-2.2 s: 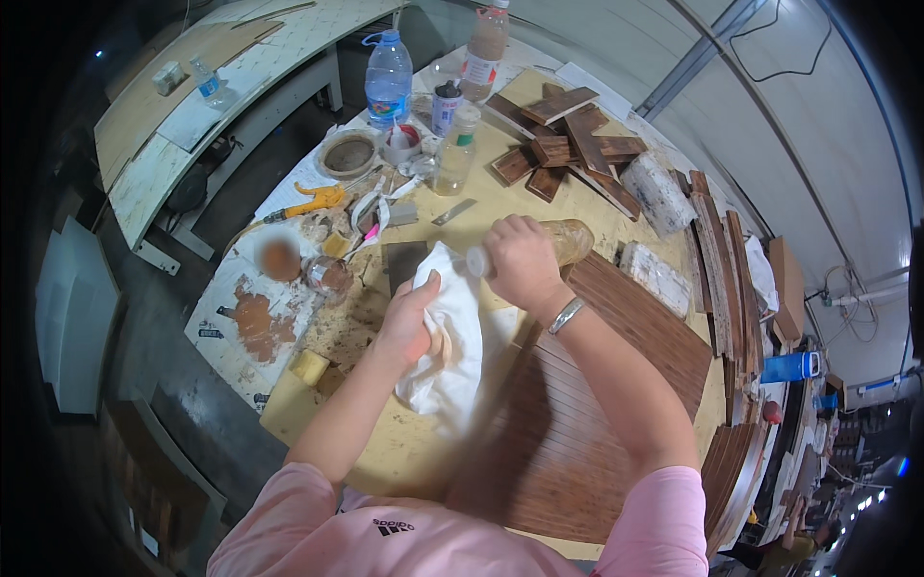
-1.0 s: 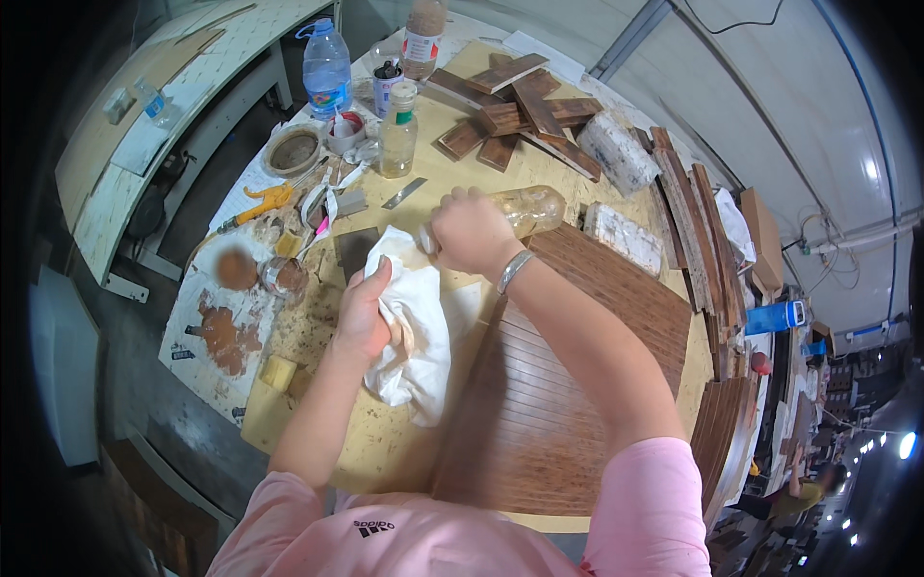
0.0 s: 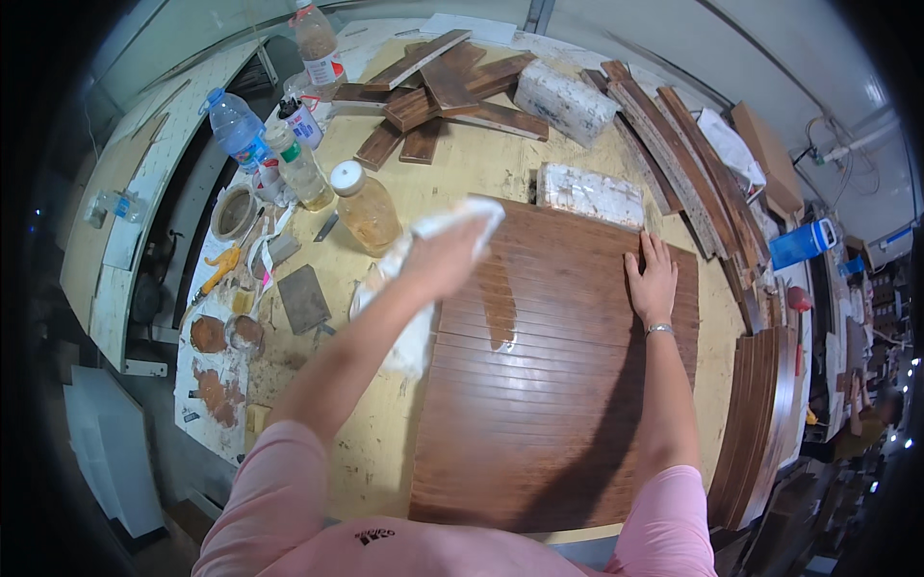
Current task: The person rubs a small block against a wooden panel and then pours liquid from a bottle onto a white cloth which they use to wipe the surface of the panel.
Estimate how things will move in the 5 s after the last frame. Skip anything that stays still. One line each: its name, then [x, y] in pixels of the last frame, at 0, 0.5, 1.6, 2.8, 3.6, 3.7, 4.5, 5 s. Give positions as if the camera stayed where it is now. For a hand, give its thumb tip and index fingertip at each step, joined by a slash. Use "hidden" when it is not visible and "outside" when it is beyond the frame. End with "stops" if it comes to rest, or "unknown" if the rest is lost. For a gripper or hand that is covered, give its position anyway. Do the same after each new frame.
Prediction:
white stained cloth: [404, 286] [476, 259] [476, 232] [441, 228] [454, 189] [455, 190] [463, 217] [447, 237]
left hand: [480, 253]/[481, 226] [539, 316]/[551, 283] [508, 291]/[513, 247] [472, 277]/[471, 241] [440, 201]/[449, 207] [441, 203]/[448, 209] [467, 269]/[477, 230] [474, 286]/[476, 251]
right hand: [627, 256]/[644, 234] [625, 257]/[644, 236] [625, 258]/[643, 237] [625, 258]/[641, 237] [700, 266]/[695, 261] [698, 267]/[691, 261] [607, 247]/[626, 223] [609, 248]/[627, 227]

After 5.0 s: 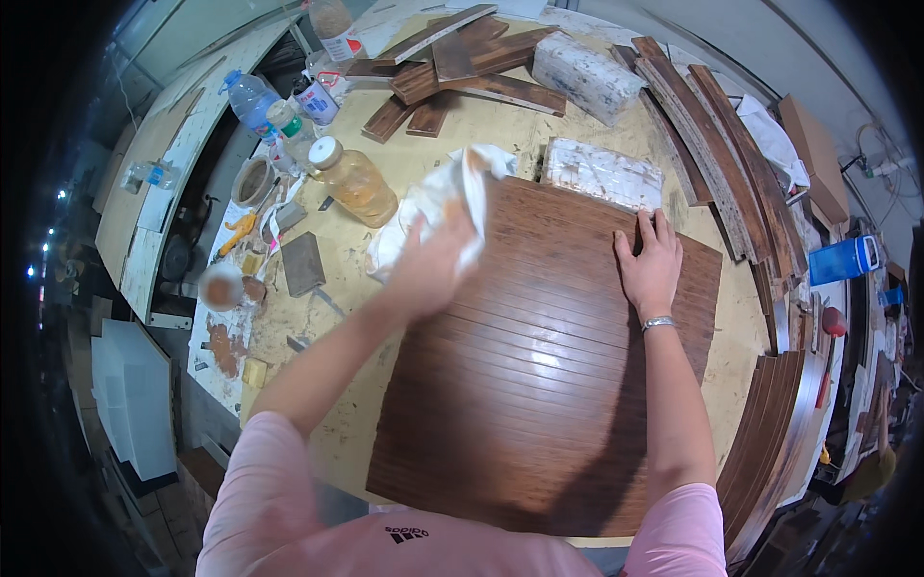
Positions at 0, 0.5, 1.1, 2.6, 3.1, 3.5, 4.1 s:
white stained cloth: [440, 209] [486, 237] [487, 222] [461, 255] [608, 256] [619, 244] [649, 243]
left hand: [465, 262]/[471, 226] [517, 318]/[539, 298] [520, 299]/[539, 274] [505, 340]/[520, 307] [693, 329]/[714, 304] [681, 316]/[698, 293] [702, 312]/[722, 295]
right hand: [622, 235]/[646, 213] [622, 233]/[647, 213] [623, 231]/[648, 212] [706, 303]/[731, 282] [725, 264]/[707, 241] [732, 266]/[708, 242] [738, 270]/[713, 246]

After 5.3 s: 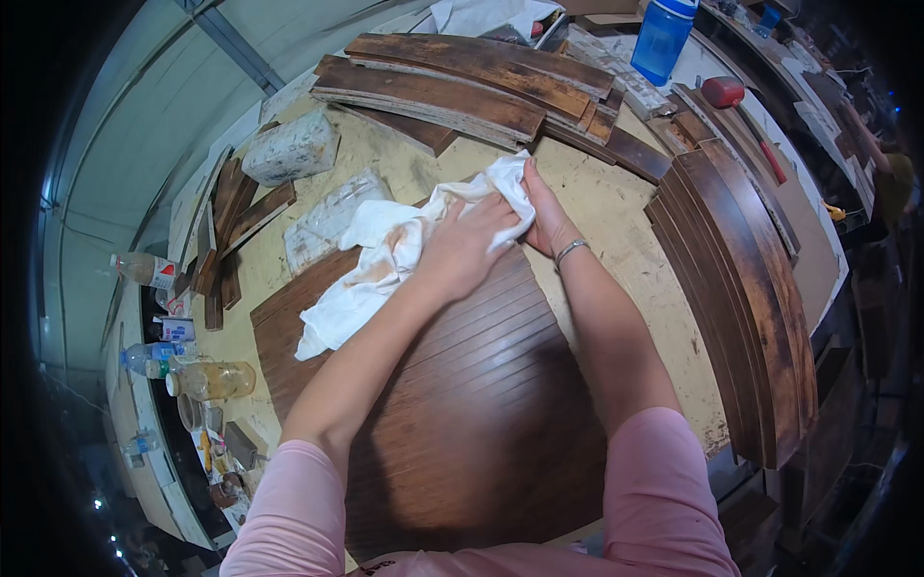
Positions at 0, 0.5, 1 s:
white stained cloth: [404, 248] [453, 250] [373, 229]
left hand: [514, 264]/[529, 236] [522, 320]/[540, 291] [465, 206]/[456, 174]
right hand: [530, 158]/[485, 174] [539, 156]/[504, 169] [526, 160]/[492, 166]

